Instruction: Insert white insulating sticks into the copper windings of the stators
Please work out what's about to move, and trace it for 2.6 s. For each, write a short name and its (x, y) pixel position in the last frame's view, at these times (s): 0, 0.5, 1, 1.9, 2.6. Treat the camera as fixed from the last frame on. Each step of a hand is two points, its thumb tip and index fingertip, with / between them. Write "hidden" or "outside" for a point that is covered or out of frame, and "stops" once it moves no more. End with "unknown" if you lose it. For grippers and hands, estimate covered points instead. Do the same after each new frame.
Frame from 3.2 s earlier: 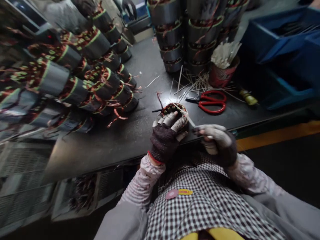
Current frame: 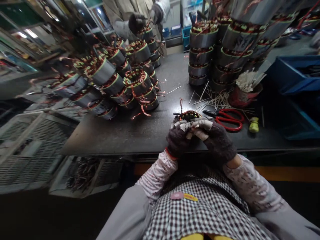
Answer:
thin white plastic stick: hidden (210, 152) (206, 145) (198, 133) (198, 132)
left hand: (193, 129)/(193, 124) (191, 128)/(192, 121) (191, 129)/(189, 119) (195, 130)/(196, 129) (196, 131)/(197, 129)
right hand: (195, 128)/(193, 126) (211, 159)/(207, 151) unknown

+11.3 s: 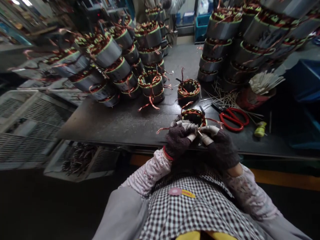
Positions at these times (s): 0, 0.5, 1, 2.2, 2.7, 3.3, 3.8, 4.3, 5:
copper-wound stator: (193, 122) (192, 122) (196, 127) (200, 125) (200, 123) (200, 123) (200, 123) (200, 124) (203, 123)
thin white plastic stick: (199, 133) (200, 132) (222, 132) hidden hidden hidden hidden hidden hidden
thin white plastic stick: hidden hidden hidden (214, 148) (210, 137) (206, 132) (208, 135) (224, 123) hidden
left hand: (197, 132)/(198, 131) (196, 133)/(195, 124) (194, 136)/(196, 127) (199, 130)/(198, 121) (199, 129)/(199, 124) (203, 133)/(204, 131) (202, 132)/(203, 129) (207, 132)/(204, 133) (198, 126)/(203, 125)
right hand: (199, 134)/(196, 132) (206, 138)/(203, 136) (232, 107)/(226, 108) (222, 162)/(220, 156) (214, 154)/(212, 150) (207, 134)/(204, 131) (212, 141)/(210, 141) (248, 98)/(243, 99) (293, 121)/(297, 106)

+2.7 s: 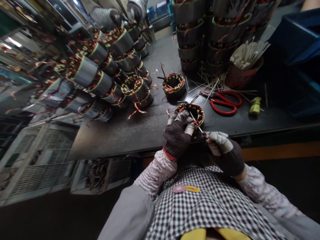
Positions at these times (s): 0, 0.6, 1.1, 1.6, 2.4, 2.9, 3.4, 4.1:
thin white plastic stick: (200, 129) (196, 124) (197, 127) (211, 111) hidden hidden hidden hidden
thin white plastic stick: hidden hidden hidden hidden (250, 82) (203, 138) (205, 148) (213, 160)
left hand: (190, 123)/(189, 118) (194, 126)/(195, 123) (193, 124)/(194, 121) (197, 123)/(195, 126) (189, 120)/(194, 117) (188, 123)/(191, 109) (189, 123)/(192, 114) (191, 125)/(193, 113)
right hand: (208, 144)/(204, 141) (197, 126)/(193, 123) (202, 132)/(200, 132) (227, 79)/(224, 81) (285, 90)/(288, 71) (213, 155)/(207, 150) (204, 151)/(202, 143) (197, 141)/(195, 133)

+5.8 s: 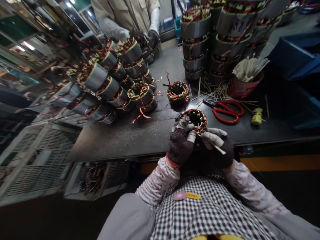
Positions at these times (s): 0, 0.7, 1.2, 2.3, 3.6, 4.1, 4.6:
red-handled scissors: (226, 111) (226, 111) (226, 111) (226, 111) (234, 130) hidden hidden
thin white plastic stick: (215, 145) (200, 134) (196, 130) hidden (193, 114) (194, 119) (195, 119)
left hand: (191, 129)/(192, 125) (195, 128)/(189, 120) (195, 129)/(190, 119) (201, 136)/(198, 129) (191, 138)/(185, 126) (192, 138)/(184, 123) (198, 141)/(196, 127)
right hand: (202, 138)/(198, 134) (202, 134)/(204, 133) (195, 130)/(195, 132) unknown

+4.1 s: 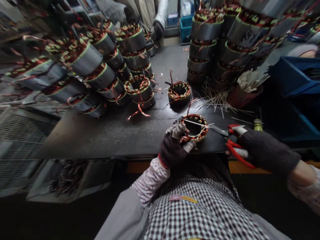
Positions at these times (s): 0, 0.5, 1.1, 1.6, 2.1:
copper-wound stator: (194, 129) (194, 127) (185, 111) (179, 81) (178, 81)
left hand: (191, 141)/(185, 126) (198, 145)/(197, 131) (194, 121)/(190, 118) (185, 93)/(181, 84) (152, 99)/(144, 94)

